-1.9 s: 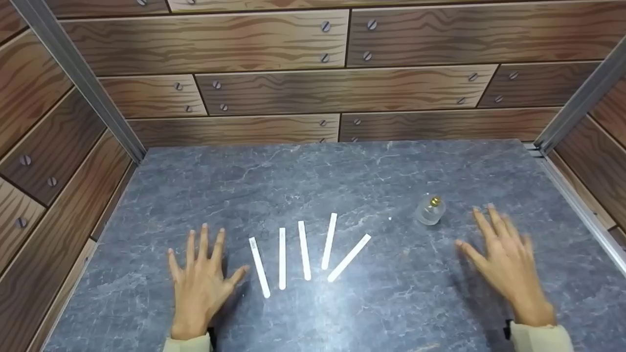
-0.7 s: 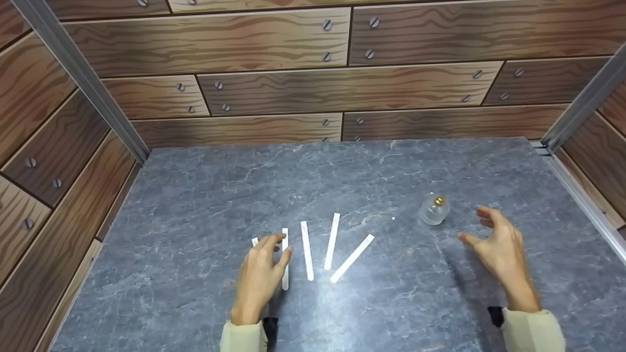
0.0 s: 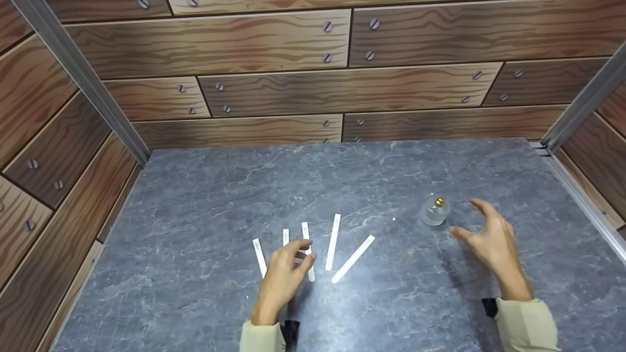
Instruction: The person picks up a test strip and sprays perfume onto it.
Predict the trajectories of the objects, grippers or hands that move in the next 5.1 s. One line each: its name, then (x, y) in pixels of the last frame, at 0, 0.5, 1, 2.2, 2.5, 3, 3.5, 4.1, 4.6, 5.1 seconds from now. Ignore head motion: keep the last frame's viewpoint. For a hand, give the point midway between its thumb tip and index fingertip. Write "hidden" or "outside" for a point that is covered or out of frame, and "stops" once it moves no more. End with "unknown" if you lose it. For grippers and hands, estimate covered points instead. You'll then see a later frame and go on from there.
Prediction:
white paper test strip: (353, 259) (353, 259) (353, 259) (353, 259) (353, 259) (353, 259) (353, 259) (357, 262) (358, 264) (366, 258)
left hand: (324, 251) (334, 254) (339, 256) (352, 261) (353, 264) (351, 263) (351, 264) (349, 266) (352, 269) (359, 272)
right hand: (467, 218) (465, 215) (462, 214) (458, 212) (457, 211) (457, 210) (459, 210) (453, 209) stops

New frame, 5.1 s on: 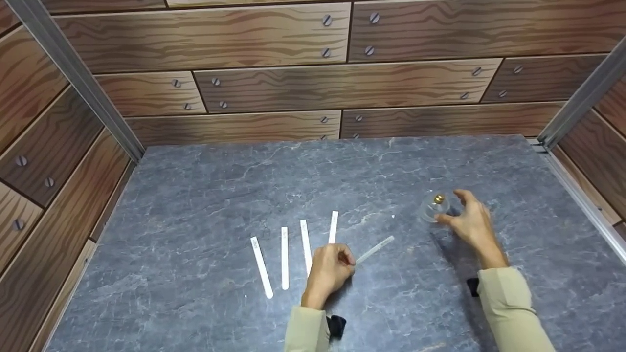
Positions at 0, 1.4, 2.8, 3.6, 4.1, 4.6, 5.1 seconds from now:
glass perfume bottle with gold nozzle: (434, 208) (436, 207) (437, 206) (435, 214) (431, 222) (426, 231) (416, 237)
left hand: (358, 270) (367, 270) (369, 270) (371, 270) (373, 270) stops
right hand: (451, 207) (440, 208) (441, 206) (429, 207) (423, 214) (420, 221) (410, 229)

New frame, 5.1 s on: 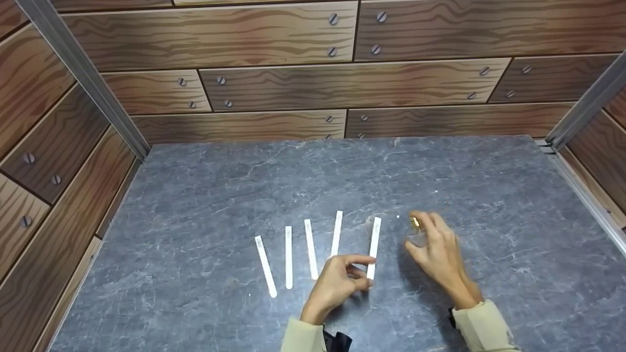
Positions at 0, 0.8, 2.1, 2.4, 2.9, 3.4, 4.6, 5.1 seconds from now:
white paper test strip: (374, 250) (380, 250) (378, 249) (377, 249) (378, 249) (377, 250) (379, 229) (381, 223)
left hand: (380, 275) (386, 274) (384, 273) (385, 272) (386, 273) (385, 273) (391, 248) (391, 237)

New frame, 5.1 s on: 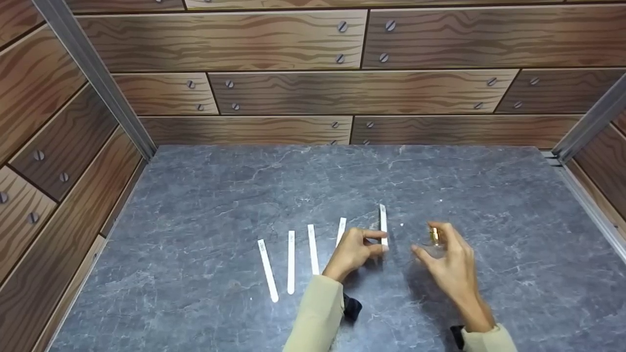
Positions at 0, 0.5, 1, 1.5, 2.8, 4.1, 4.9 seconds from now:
white paper test strip: (384, 231) (386, 229) (386, 218) (384, 210) stops
white paper test strip: (340, 235) (340, 235) (340, 235) (340, 235) (340, 235) (340, 235) (344, 247)
left hand: (394, 245) (393, 239) (390, 234) (379, 222) (340, 240) (342, 257) (341, 256)

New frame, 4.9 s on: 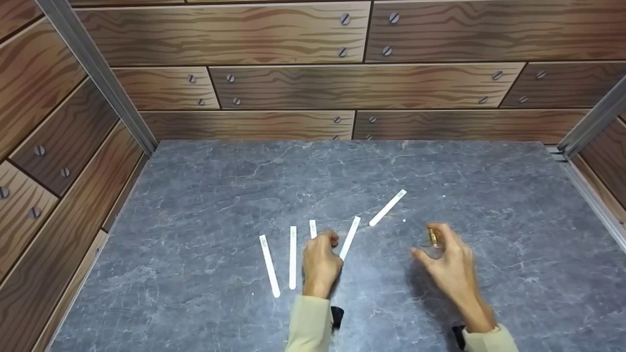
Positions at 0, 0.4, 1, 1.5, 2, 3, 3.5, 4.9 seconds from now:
white paper test strip: (347, 243) (345, 239) (356, 241) (354, 239) (356, 238) (375, 254) (379, 251) (386, 248)
glass perfume bottle with gold nozzle: (434, 251) (437, 252) (436, 251) (436, 251) (436, 251) (425, 252) stops
left hand: (343, 252) (344, 253) (348, 257) (355, 264) (361, 261) (374, 277) (379, 279) (385, 281)

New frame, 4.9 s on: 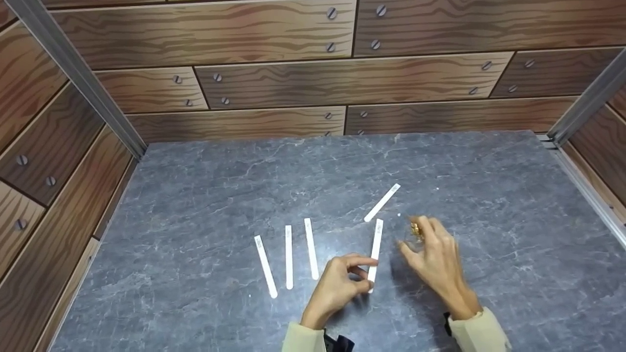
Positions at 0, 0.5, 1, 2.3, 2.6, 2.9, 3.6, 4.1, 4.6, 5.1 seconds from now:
white paper test strip: (376, 255) (373, 254) (375, 255) (367, 238) (366, 234) (363, 228) (360, 217) (358, 214) (361, 209) (359, 204)
left hand: (382, 277) (381, 275) (381, 276) (377, 261) (376, 257) (374, 249) (372, 239) (369, 235) (367, 230) (365, 223)
right hand: (411, 235) (407, 236) (410, 237) (420, 234) stops

